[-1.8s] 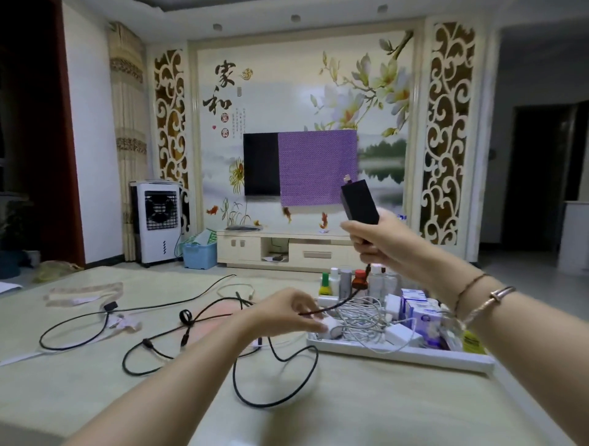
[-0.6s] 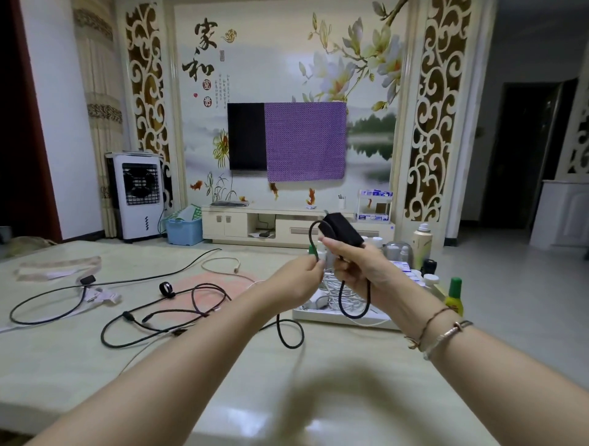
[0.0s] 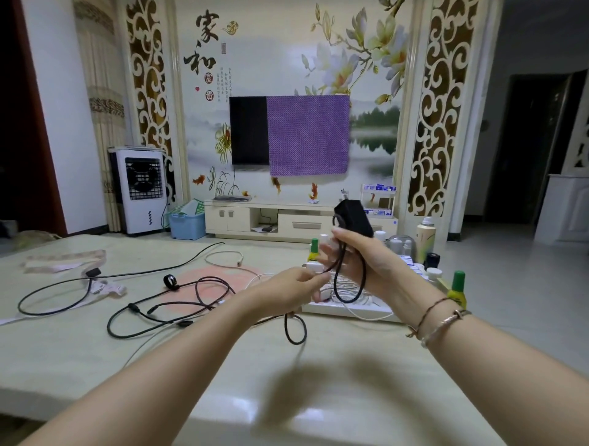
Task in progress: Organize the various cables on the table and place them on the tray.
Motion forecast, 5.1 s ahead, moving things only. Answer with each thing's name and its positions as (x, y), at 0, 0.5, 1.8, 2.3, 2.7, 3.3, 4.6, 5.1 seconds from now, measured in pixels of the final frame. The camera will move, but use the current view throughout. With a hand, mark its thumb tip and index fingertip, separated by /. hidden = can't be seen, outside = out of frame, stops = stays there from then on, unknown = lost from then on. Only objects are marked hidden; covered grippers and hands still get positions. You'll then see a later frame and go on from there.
black power adapter with cable: (352, 232) (369, 234) (382, 240) (352, 247) (368, 242) (333, 252) (359, 253) (340, 259)
left hand: (328, 270)/(316, 297) (297, 256)/(296, 272) (282, 264)/(286, 285) (326, 268)/(319, 294) (307, 288)/(295, 319) (312, 263)/(299, 282) (272, 264)/(268, 285) (304, 232)/(302, 254)
right hand: (328, 231)/(328, 232) (344, 245)/(350, 237) (358, 232)/(361, 240) (336, 232)/(333, 239) (353, 219)/(357, 238) (319, 266)/(319, 254) (336, 260)/(351, 257) (317, 259)/(317, 258)

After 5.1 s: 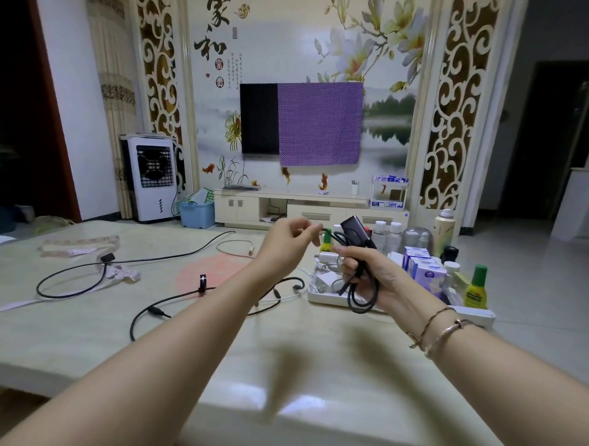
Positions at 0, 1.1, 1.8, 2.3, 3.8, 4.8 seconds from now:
black power adapter with cable: (358, 250) (404, 191) (379, 212) (380, 214) (358, 233) (367, 221)
left hand: (322, 221)/(320, 244) (355, 231)/(346, 245) (330, 225)/(332, 236) (337, 233)/(335, 242) (324, 229)/(315, 250) (287, 228)/(292, 253)
right hand: (333, 250)/(334, 248) (367, 188)/(379, 182) (343, 209)/(335, 207) (348, 209)/(340, 205) (329, 239)/(332, 244) (330, 219)/(330, 220)

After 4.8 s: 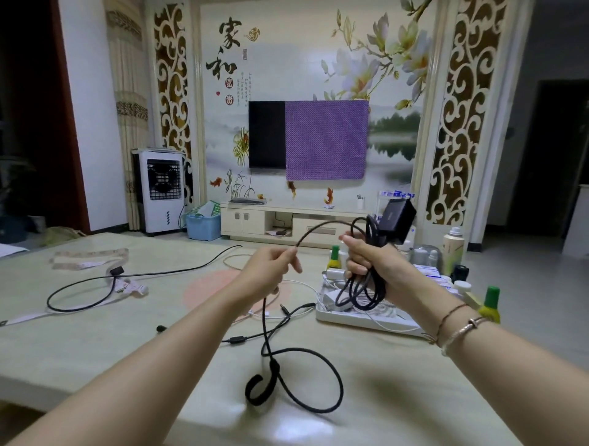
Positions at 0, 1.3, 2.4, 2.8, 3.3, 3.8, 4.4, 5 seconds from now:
black power adapter with cable: (377, 241) (369, 253) (391, 247) (374, 247) (387, 242) (380, 247) (362, 266) (363, 266)
left hand: (297, 246)/(302, 272) (337, 245)/(326, 263) (313, 262)/(314, 270) (340, 259)/(344, 279) (322, 290)/(331, 309) (305, 254)/(303, 265) (319, 253)/(329, 256) (303, 261)/(312, 279)
right hand: (341, 238)/(340, 238) (328, 262)/(333, 271) (363, 228)/(358, 242) (337, 239)/(330, 246) (360, 221)/(361, 241) (345, 240)/(357, 253) (324, 270)/(343, 283) (330, 271)/(332, 274)

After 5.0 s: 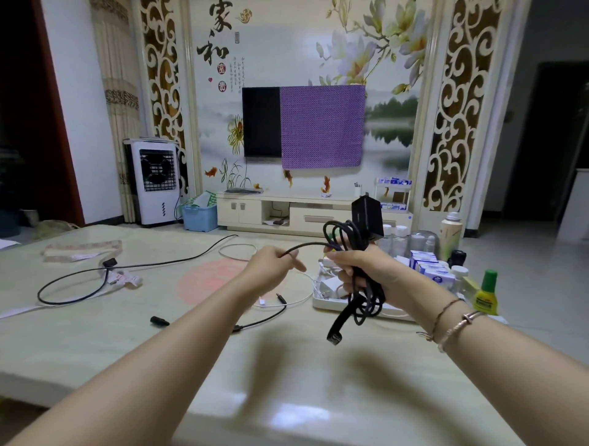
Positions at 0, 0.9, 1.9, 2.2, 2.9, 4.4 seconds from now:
black power adapter with cable: (359, 252) (295, 289) (272, 306) (266, 301) (263, 292) (270, 295)
left hand: (298, 247)/(307, 266) (291, 266)/(298, 268) (262, 282)/(257, 283) (262, 280)/(255, 279) (262, 252)/(260, 259) (274, 270)/(276, 271)
right hand: (326, 257)/(328, 261) (284, 284)/(286, 274) (307, 287)/(309, 282) (288, 303)/(283, 292) (280, 312)/(271, 320) (296, 274)/(301, 268)

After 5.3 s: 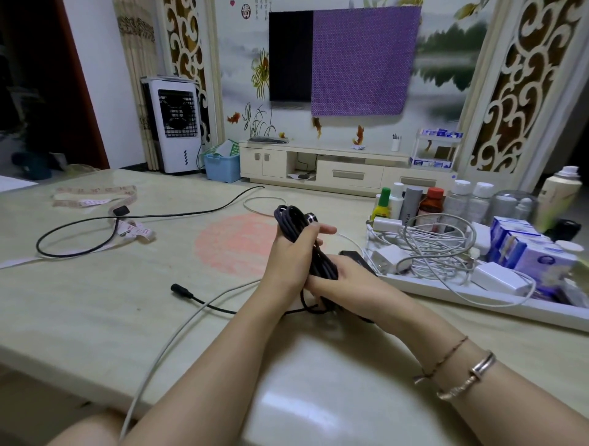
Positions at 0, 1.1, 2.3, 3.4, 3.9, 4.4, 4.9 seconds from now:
black power adapter with cable: (318, 259) (350, 246) (332, 287) (338, 245) (349, 240) (333, 238) (358, 268)
left hand: (313, 224)/(329, 229) (310, 267)/(323, 267) (343, 253)/(331, 246) (333, 261)/(347, 255) (342, 244)/(340, 257) (345, 245)/(346, 246) (337, 263)/(367, 230)
right hand: (300, 279)/(310, 285) (336, 256)/(335, 266) (330, 305)/(335, 307) (334, 252)/(355, 238) (346, 241)/(360, 230) (347, 251)/(348, 247) (340, 270)/(342, 263)

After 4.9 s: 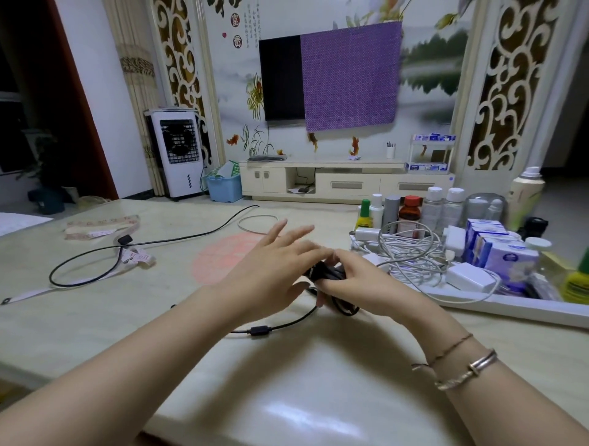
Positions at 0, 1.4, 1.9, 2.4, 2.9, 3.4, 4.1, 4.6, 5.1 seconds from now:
black power adapter with cable: (329, 278) (417, 209) (425, 221) (424, 214) (429, 227) (434, 214) (425, 243) (427, 250) (424, 248)
white charger with coiled cable: (445, 274) (445, 274) (447, 277) (449, 269) (440, 268) (429, 265) (437, 272) stops
left hand: (311, 275)/(335, 243) (406, 221)/(411, 196) (410, 231)/(415, 204) (411, 226)/(413, 193) (418, 235)/(423, 204) (424, 224)/(433, 196) (413, 250)/(423, 224) (432, 258)/(439, 227) (428, 239)/(420, 206)
right hand: (314, 281)/(315, 274) (485, 211)/(467, 208) (449, 292)/(448, 269) (465, 280)/(466, 283) (468, 274)/(446, 278) (440, 268)/(422, 266) (465, 253)/(448, 241) (444, 256)/(440, 225) (452, 254)/(446, 221)

